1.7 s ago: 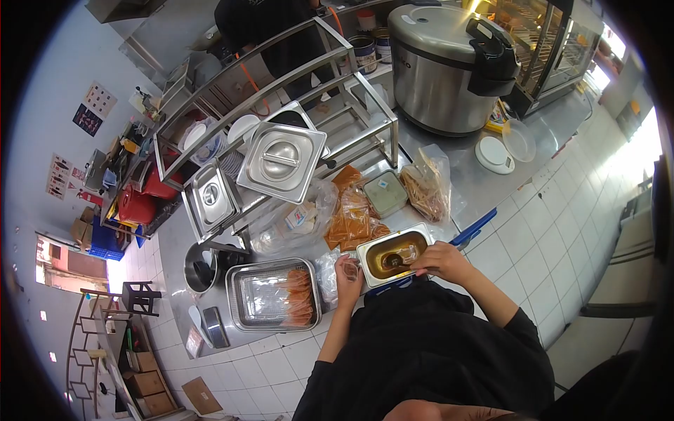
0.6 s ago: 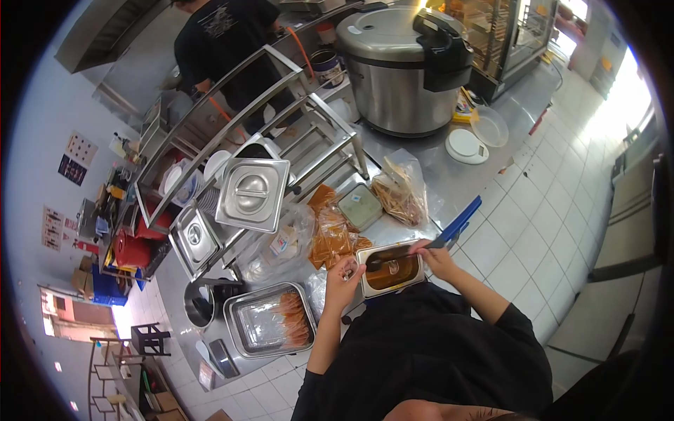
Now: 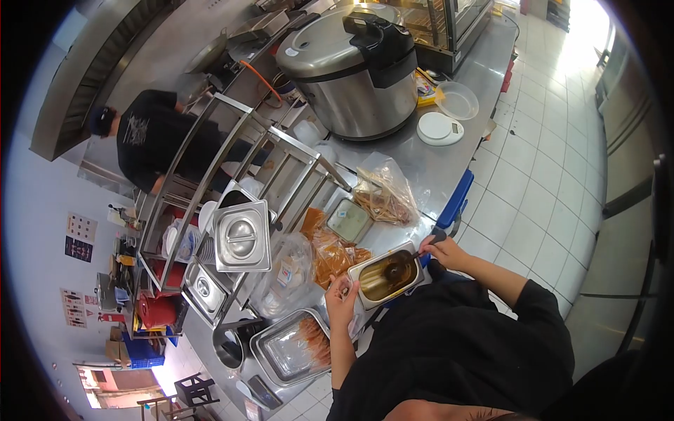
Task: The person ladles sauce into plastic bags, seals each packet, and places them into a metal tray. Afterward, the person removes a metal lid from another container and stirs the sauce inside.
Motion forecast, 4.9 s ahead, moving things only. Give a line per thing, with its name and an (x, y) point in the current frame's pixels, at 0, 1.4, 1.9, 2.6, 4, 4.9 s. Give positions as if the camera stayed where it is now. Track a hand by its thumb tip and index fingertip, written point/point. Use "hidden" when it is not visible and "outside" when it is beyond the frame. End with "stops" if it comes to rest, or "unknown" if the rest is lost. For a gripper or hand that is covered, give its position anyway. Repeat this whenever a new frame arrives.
small rectangular steel sauce pan: (386, 275) (407, 275) (384, 269) (353, 290) stops
black-handled ladle: (415, 256) (423, 254) (405, 249) (390, 232) (318, 305) (318, 305)
clear zip packet of orange sauce: (344, 288) (382, 288) (341, 282) (353, 274) (327, 288) (339, 310)
left hand: (357, 282)/(353, 279) (394, 281)/(389, 278) (350, 275)/(346, 269) (365, 264)/(350, 257) (311, 287)/(319, 266) (333, 309)/(335, 303)
right hand: (423, 248)/(419, 252) (432, 236)/(428, 248) (416, 228)/(412, 241) (407, 204)/(401, 218) (367, 258)/(364, 242) (342, 302)/(340, 297)

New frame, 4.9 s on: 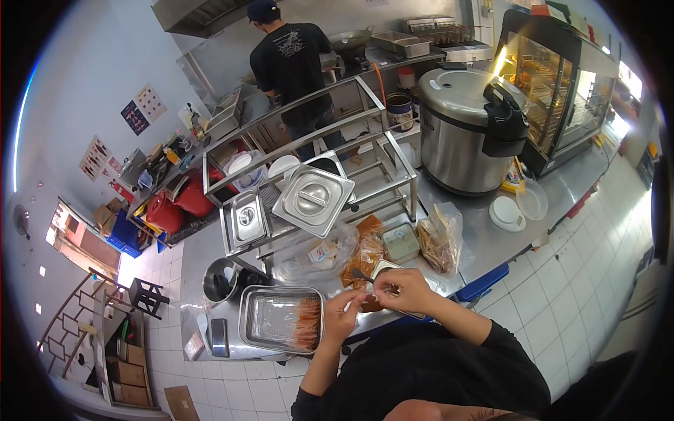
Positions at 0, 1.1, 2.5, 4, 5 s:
clear zip packet of orange sauce: (368, 299) (301, 327) (299, 342) hidden hidden
clear zip packet of orange sauce: hidden hidden (373, 240) (274, 341) (284, 338)
left hand: (363, 296)/(365, 293) (282, 325)/(292, 323) (289, 350)/(287, 349) (275, 357)/(269, 338) (282, 349)/(282, 344)
right hand: (376, 293)/(377, 288) (417, 293)/(418, 287) (376, 258)/(373, 243) (285, 348)/(283, 345) (359, 273)/(363, 266)

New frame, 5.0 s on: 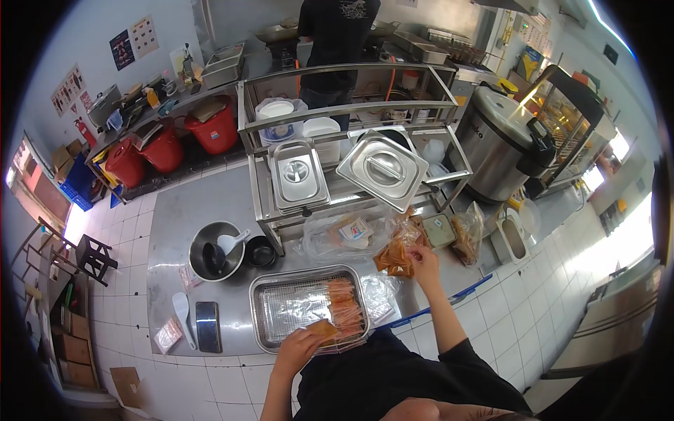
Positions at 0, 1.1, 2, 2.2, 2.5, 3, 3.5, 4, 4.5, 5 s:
clear zip packet of orange sauce: hidden (399, 275) (315, 332) (320, 327) (322, 322) (320, 322) hidden hidden hidden hidden
clear zip packet of orange sauce: hidden hidden hidden hidden hidden (394, 269) (388, 264) (310, 295) (328, 299) (328, 309)
left hand: (321, 344)/(321, 338) (335, 321)/(323, 303) (302, 332)/(302, 311) (317, 338)/(318, 313) (319, 337)/(299, 306) (321, 338)/(301, 306) (326, 336)/(330, 325) (325, 339)/(332, 327) (319, 322)/(326, 305) (324, 325)/(329, 318)
right hand: (409, 256)/(412, 249) (407, 275)/(405, 268) (322, 331)/(310, 324) (335, 326)/(328, 321) (400, 249)/(400, 237) (395, 262)/(393, 260) (391, 257)/(387, 253) (317, 291)/(303, 285) (352, 294)/(345, 288) (402, 241)/(401, 238)

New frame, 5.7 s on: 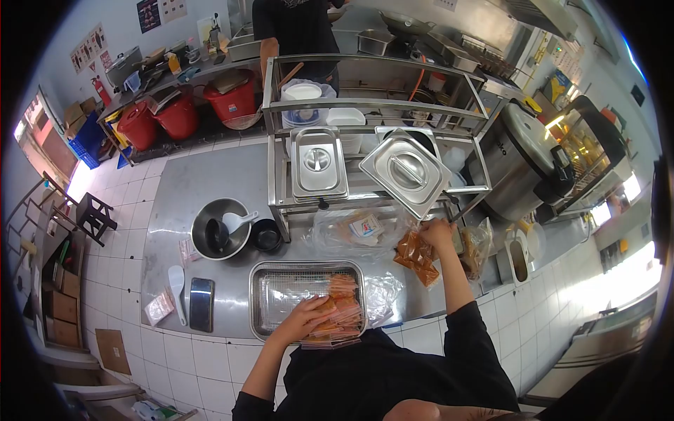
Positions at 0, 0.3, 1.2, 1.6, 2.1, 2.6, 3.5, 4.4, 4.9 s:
clear zip packet of orange sauce: (424, 232) (417, 248) (316, 303) (322, 299) hidden hidden hidden hidden hidden
clear zip packet of orange sauce: hidden hidden hidden hidden (412, 247) (427, 236) (425, 232) (319, 292) (329, 284)
left hand: (326, 320)/(338, 310) (323, 322)/(323, 293) (308, 303)/(310, 281) (316, 286)/(320, 278) (338, 303)/(338, 281) (320, 307)/(331, 292) (337, 328)/(338, 303) (310, 277)/(313, 262) (315, 276)/(328, 274)
right hand: (422, 232)/(424, 231) (420, 247)/(422, 245) (320, 296)/(310, 291) (331, 300)/(321, 287) (414, 242)/(415, 235) (434, 240)/(434, 239) (427, 234)/(428, 227) (324, 288)/(321, 284) (430, 265)/(441, 257)

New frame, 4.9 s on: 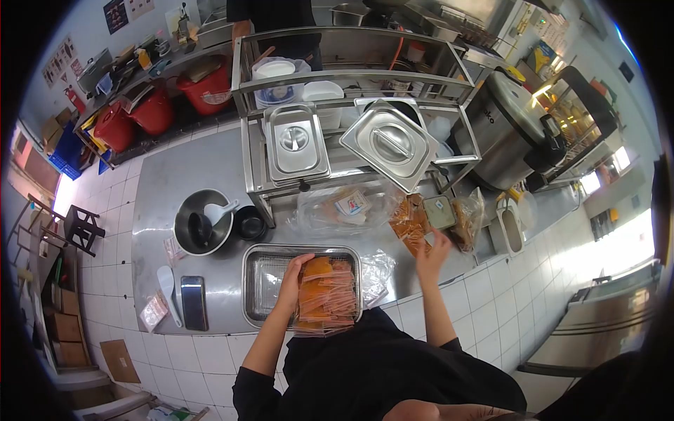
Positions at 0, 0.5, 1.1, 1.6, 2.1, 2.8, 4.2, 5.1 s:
clear zip packet of orange sauce: hidden hidden (414, 201) (380, 240) (320, 264) (319, 263) hidden hidden
clear zip packet of orange sauce: hidden hidden hidden hidden hidden (401, 220) (320, 252) (325, 263)
left hand: (304, 262)/(317, 258) (302, 264)/(311, 262) (284, 279)/(292, 274) (325, 276)/(328, 259) (325, 297)/(331, 282) (323, 279)/(322, 263) (315, 292)/(323, 283) (329, 290)/(337, 268)
right hand: (422, 240)/(433, 231) (421, 240)/(425, 238) (418, 194)/(423, 194) (390, 230)/(387, 222) (323, 279)/(316, 272) (402, 212)/(407, 203) (318, 277)/(301, 260) (431, 226)/(435, 226)

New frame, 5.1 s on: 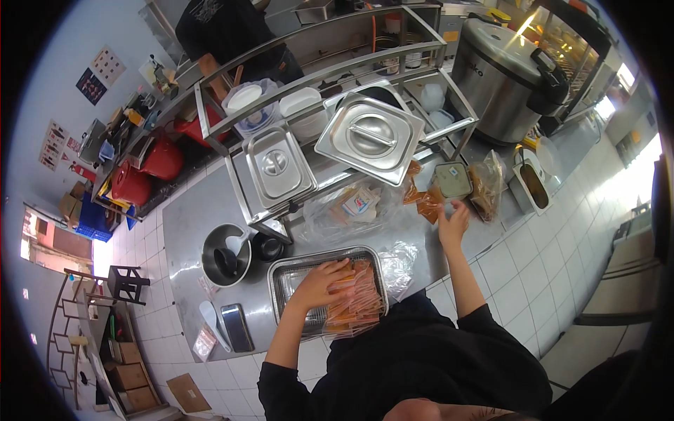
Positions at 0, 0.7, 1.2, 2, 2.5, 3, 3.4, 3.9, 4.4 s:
clear zip packet of orange sauce: (431, 207) (365, 251) (356, 267) (357, 267) hidden hidden hidden hidden hidden
clear zip packet of orange sauce: hidden (417, 171) (417, 171) (410, 166) (418, 183) (423, 177) (421, 184) (427, 222) (331, 270)
left hand: (349, 294)/(353, 272) (351, 291)/(345, 266) (344, 290)/(342, 279) (363, 283)/(373, 267) (368, 281)/(374, 267) (340, 282)/(342, 260) (345, 276)/(344, 260) (352, 273)/(357, 251) (357, 301)/(362, 292)
right hand: (443, 204)/(448, 203) (372, 243)/(369, 239) (368, 272)/(360, 266) (406, 164)/(417, 160) (414, 198)/(411, 192) (420, 189)/(420, 184) (414, 204)/(415, 200) (426, 217)/(429, 214) (343, 275)/(339, 266)

